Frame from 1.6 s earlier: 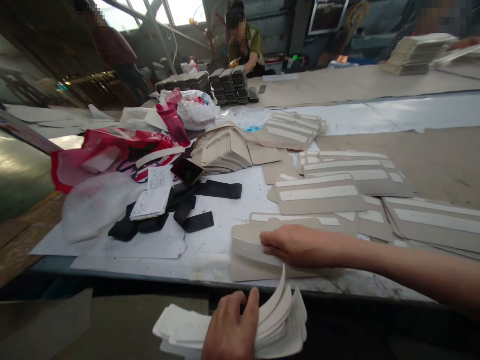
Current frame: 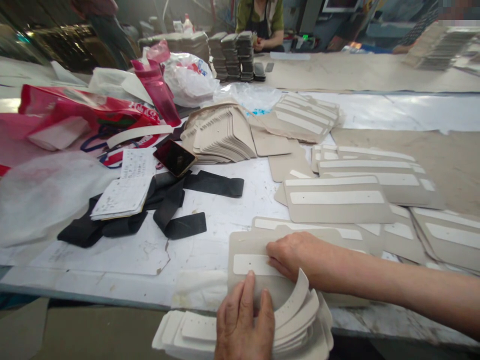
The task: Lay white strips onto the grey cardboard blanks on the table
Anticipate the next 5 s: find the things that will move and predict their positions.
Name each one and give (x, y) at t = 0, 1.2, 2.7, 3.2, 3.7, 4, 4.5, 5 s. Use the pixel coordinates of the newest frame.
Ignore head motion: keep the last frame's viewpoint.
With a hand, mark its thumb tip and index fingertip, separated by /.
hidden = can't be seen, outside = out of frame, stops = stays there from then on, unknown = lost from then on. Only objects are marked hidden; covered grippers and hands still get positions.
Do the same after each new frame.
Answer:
stack of white strips: (251, 330) hidden hidden hidden (267, 298) (265, 292) (269, 296) (269, 291)
single white strip: (271, 266) (294, 277) (293, 261) (294, 261) (289, 262) (301, 263) stops
grey cardboard blank: (289, 266) (289, 266) (289, 266) (289, 266) (289, 266) (289, 266) (289, 266) (295, 257)
right hand: (273, 258)/(279, 264) (353, 297)/(358, 305) (342, 254)/(344, 259) (345, 255)/(351, 256) (290, 236)/(285, 210) (348, 225)/(338, 206) (348, 252)/(346, 249) (360, 249)/(349, 237)

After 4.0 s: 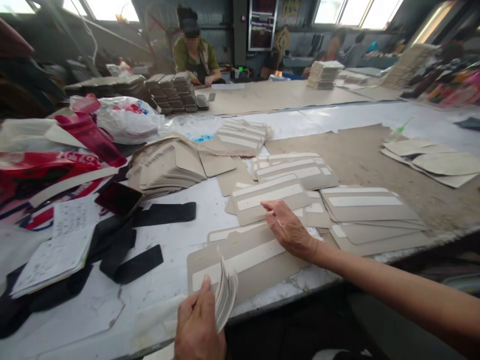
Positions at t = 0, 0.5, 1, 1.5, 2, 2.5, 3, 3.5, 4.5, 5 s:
stack of white strips: (223, 298) (226, 300) (226, 296) (225, 296) (226, 296) (226, 296) (227, 295) (223, 329) (270, 343) outside
single white strip: (244, 260) (248, 259) (247, 259) (251, 261) (249, 261) (246, 262) (248, 272) (260, 288) (276, 310) hidden
grey cardboard blank: (244, 260) (244, 260) (246, 258) (249, 259) (247, 260) (246, 260) (249, 269) (257, 284) (277, 301) (266, 337)
left hand: (205, 307)/(213, 285) (205, 308)/(214, 283) (204, 308)/(216, 284) (206, 302)/(214, 284) (206, 302)/(215, 281) (208, 305)/(220, 294) (206, 307)/(221, 294) (269, 326)/(255, 333) (303, 324)/(293, 330) outside/(270, 342)
right hand: (269, 219)/(261, 206) (281, 238)/(281, 237) (279, 234)/(278, 227) (282, 249)/(276, 251) (282, 248)/(275, 251) (281, 249)/(272, 253) (285, 270)/(263, 267) (302, 279)/(277, 275) (310, 320)/(306, 334) (307, 357)/(287, 336)

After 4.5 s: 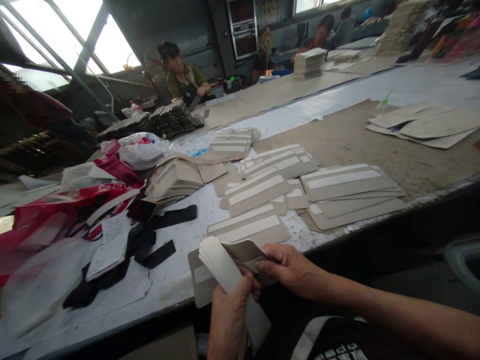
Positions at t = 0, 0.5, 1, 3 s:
stack of white strips: (231, 282) (223, 305) (187, 356) outside
grey cardboard blank: (241, 260) (234, 283) (224, 315) (223, 326)
left hand: (254, 270)/(251, 276) (253, 293)/(242, 290) (231, 331)/(240, 346) (225, 344)/(214, 339)
right hand: (255, 264)/(259, 277) (250, 285)/(243, 278) (262, 336)/(245, 337) (246, 317)/(241, 322)

